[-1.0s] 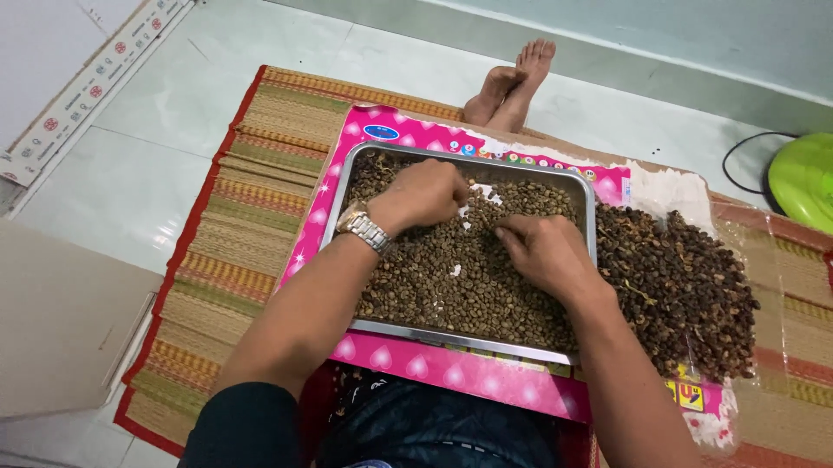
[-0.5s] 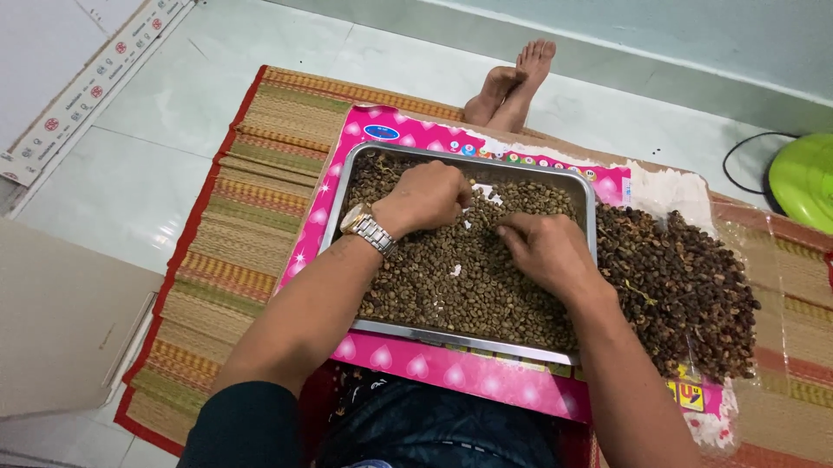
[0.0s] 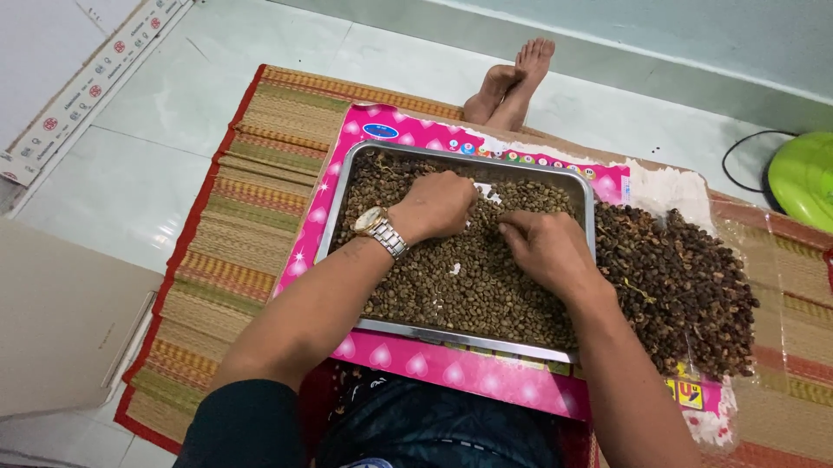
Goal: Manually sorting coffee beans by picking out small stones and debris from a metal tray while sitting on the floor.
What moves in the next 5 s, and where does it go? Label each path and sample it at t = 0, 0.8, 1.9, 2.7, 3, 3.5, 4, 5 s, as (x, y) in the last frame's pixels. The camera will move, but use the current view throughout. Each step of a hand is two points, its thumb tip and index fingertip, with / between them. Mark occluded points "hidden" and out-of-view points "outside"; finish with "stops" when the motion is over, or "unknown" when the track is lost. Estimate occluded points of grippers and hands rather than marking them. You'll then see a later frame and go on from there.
small dark bits of coffee debris: hidden hidden hidden hidden (477, 199) (458, 192) hidden hidden
left hand: (462, 211)/(456, 218) (484, 216)/(488, 215) (467, 213)/(473, 218) (455, 213)/(450, 217) (478, 198)/(468, 203) (487, 157)/(482, 183) (461, 217)/(466, 217) (458, 207)/(450, 221)

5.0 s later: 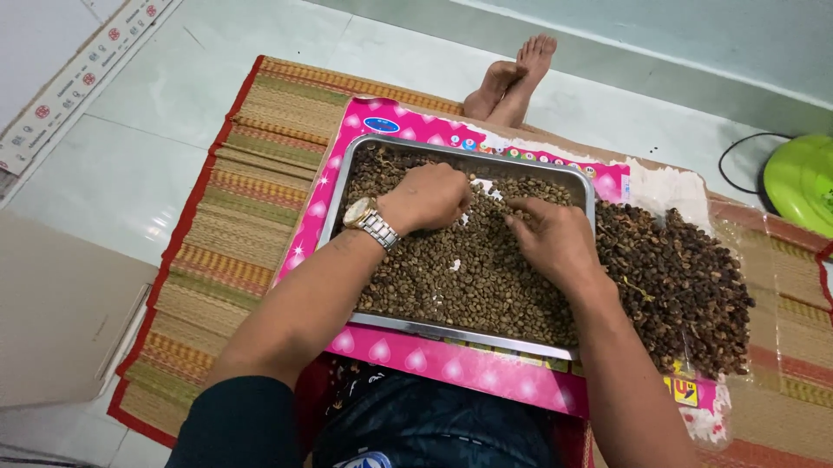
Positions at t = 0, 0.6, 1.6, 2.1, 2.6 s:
small dark bits of coffee debris: hidden (447, 169) hidden hidden (460, 184)
left hand: (457, 203)/(448, 218) (460, 128)/(474, 147) (483, 176)/(479, 179) (490, 212)/(489, 212) (494, 162)/(488, 178)
right hand: (515, 222)/(510, 205) (517, 221)/(513, 205) (534, 207)/(530, 195) (534, 206)/(532, 194) (543, 203)/(542, 187)

